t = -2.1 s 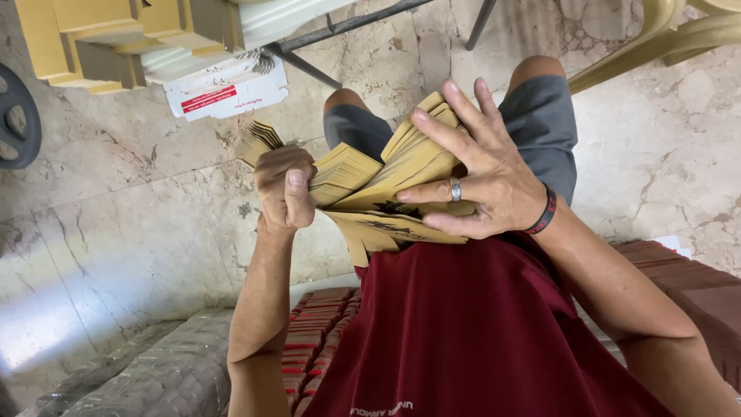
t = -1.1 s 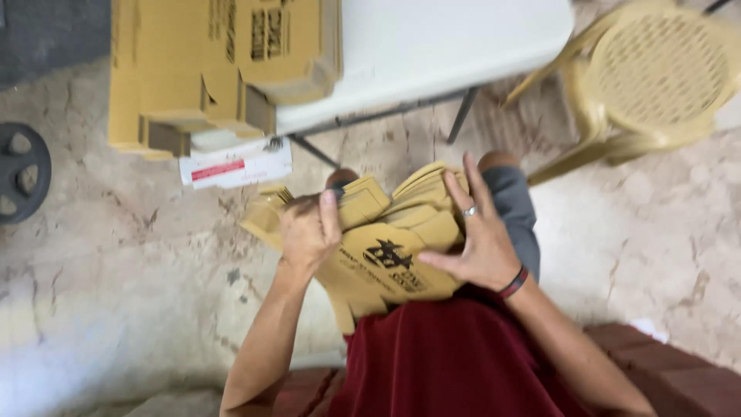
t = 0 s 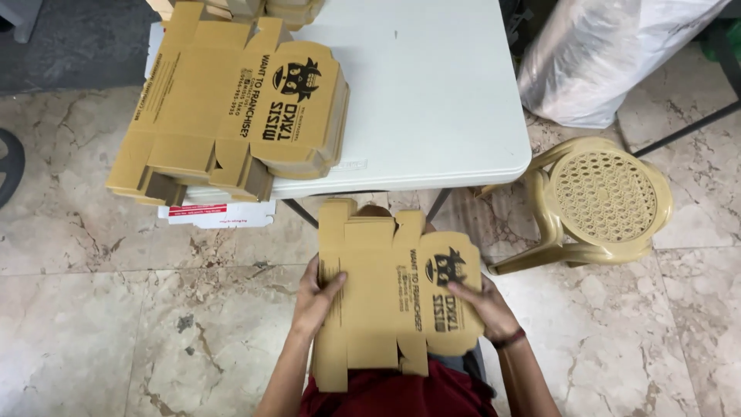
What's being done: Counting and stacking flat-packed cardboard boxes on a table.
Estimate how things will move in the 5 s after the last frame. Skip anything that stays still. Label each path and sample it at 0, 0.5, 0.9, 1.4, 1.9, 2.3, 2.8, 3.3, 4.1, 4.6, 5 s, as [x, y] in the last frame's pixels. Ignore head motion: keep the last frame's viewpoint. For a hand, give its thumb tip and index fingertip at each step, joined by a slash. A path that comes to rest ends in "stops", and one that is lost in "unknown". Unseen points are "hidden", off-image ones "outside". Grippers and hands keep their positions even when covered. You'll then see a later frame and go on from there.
bundle of flat brown cardboard boxes: [391, 295] [479, 199] [452, 71] [435, 82] [442, 117] [442, 117] hidden hidden hidden hidden hidden
few flat brown cardboard boxes: [226, 98] [226, 98] [226, 98] [216, 96] [215, 96] [249, 39] [458, 83] [413, 93] stops
left hand: [348, 271]/[330, 246] [419, 154]/[399, 99] [345, 115]/[289, 104] [297, 86]/[293, 99] [271, 56]/[264, 73] [377, 169]/[344, 88] [194, 84]/[145, 81] [193, 83]/[146, 81] [207, 89]/[163, 73] [208, 89]/[162, 68] [201, 87]/[165, 79]
right hand: [440, 281]/[447, 265] [571, 212]/[580, 180] [526, 72]/[531, 55] [509, 78]/[523, 73] [461, 36]/[467, 35] [328, 63]/[325, 46] [539, 69]/[569, 49] [360, 74]/[383, 106] [302, 101]/[335, 104] [307, 101]/[342, 94] [298, 88]/[320, 80]

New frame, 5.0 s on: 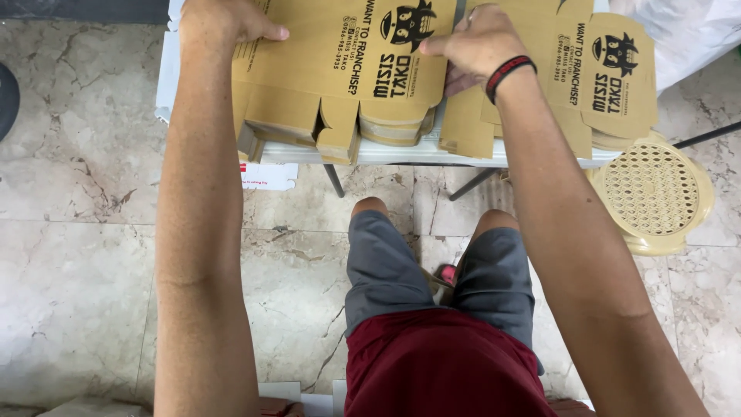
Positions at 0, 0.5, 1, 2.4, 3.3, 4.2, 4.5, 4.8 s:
bundle of flat brown cardboard boxes: [333, 49] [333, 37] [426, 36] [392, 260] [404, 269] [403, 298] [409, 305] [415, 319]
left hand: [289, 35]/[244, 22] [286, 36]/[234, 4] unknown
right hand: [417, 48]/[439, 41] [397, 24]/[394, 17] [498, 4]/[486, 16] [468, 258]/[498, 272] [442, 212]/[458, 235] [400, 283]/[422, 272] [462, 272]/[442, 227] [499, 353]/[473, 320]

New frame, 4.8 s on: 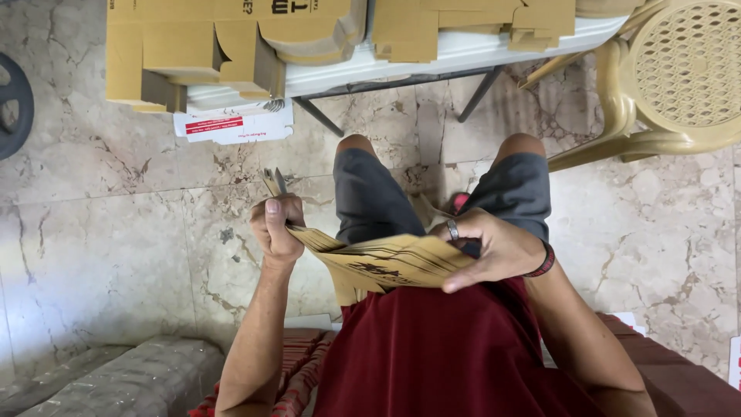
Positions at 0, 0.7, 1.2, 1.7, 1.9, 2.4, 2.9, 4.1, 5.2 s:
right hand: [445, 290]/[421, 258] [436, 262]/[419, 258] [437, 278]/[407, 239] [433, 264]/[413, 239] [434, 263]/[414, 238] [435, 264]/[408, 240] [424, 262]/[403, 235] [425, 255]/[404, 228] [417, 280]/[400, 248]

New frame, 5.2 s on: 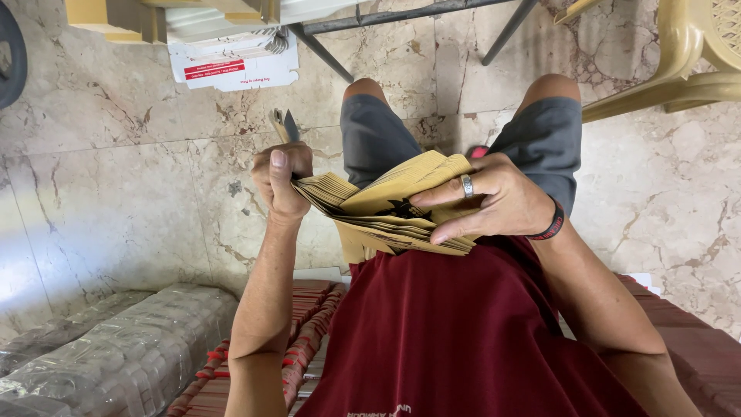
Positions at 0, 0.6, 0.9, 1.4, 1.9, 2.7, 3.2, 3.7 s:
left hand: [276, 152]/[304, 188] [277, 155]/[302, 191] [278, 156]/[304, 192] [280, 152]/[305, 187] [281, 152]/[308, 186] [281, 152]/[310, 187] [284, 131]/[306, 160] [259, 196]/[244, 168]
right hand: [434, 241]/[417, 205] [439, 219]/[429, 203] [435, 219]/[431, 209] [434, 214]/[443, 209] [429, 215]/[413, 197] [425, 234]/[411, 193] [437, 229]/[492, 109] [466, 235]/[451, 205]

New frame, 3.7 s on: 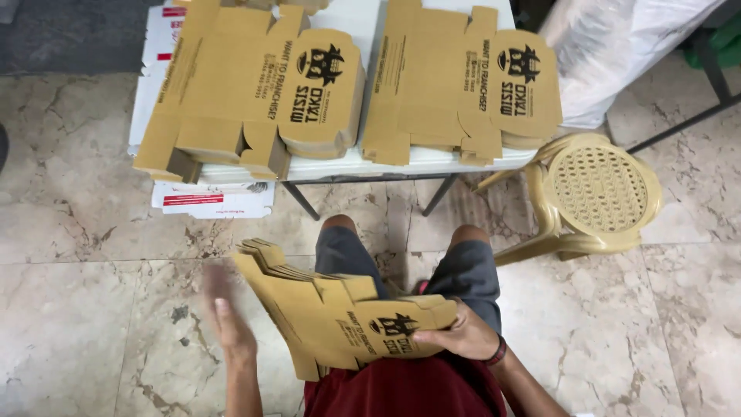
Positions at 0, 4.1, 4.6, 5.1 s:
bundle of flat brown cardboard boxes: [342, 319] [456, 113] stops
few flat brown cardboard boxes: hidden hidden [447, 94] [552, 21]
right hand: [413, 336]/[400, 310] [403, 288]/[393, 242] [635, 73]/[580, 52] [688, 20]/outside

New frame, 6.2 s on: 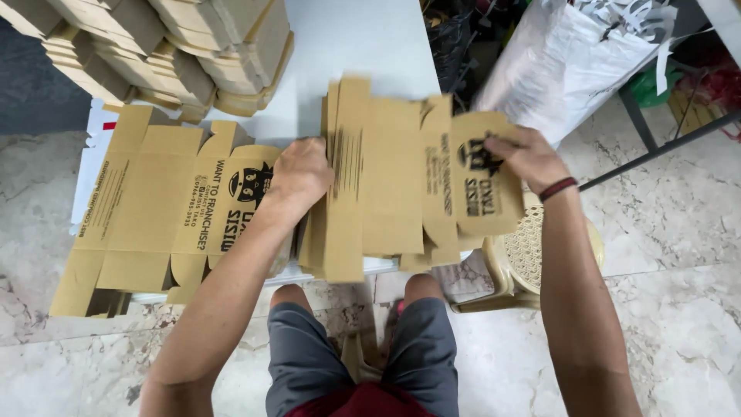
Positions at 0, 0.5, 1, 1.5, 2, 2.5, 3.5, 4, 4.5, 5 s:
few flat brown cardboard boxes: [411, 176] [389, 194] hidden hidden hidden hidden hidden hidden hidden hidden
thick stack of flat brown cardboard boxes: hidden [389, 203] [406, 259] [469, 166] [428, 163] [433, 169] [580, 257] [545, 251] [553, 252] [556, 262]
left hand: [316, 170]/[321, 160] [402, 147]/[405, 102] [402, 205]/[387, 165] [374, 183]/[370, 132] [362, 212]/[335, 173] [353, 228]/[324, 189] [547, 250]/[544, 220] [506, 239]/[505, 229] [530, 239]/[511, 223] [538, 230]/[517, 235]
right hand: [473, 143]/[488, 137] [514, 243]/[486, 268] [421, 303]/[413, 286] [496, 226]/[501, 199] [474, 212]/[491, 170] [497, 231]/[498, 220] [617, 287]/[623, 289] [571, 285]/[575, 289] [613, 333]/[579, 326] [617, 342]/[574, 318]

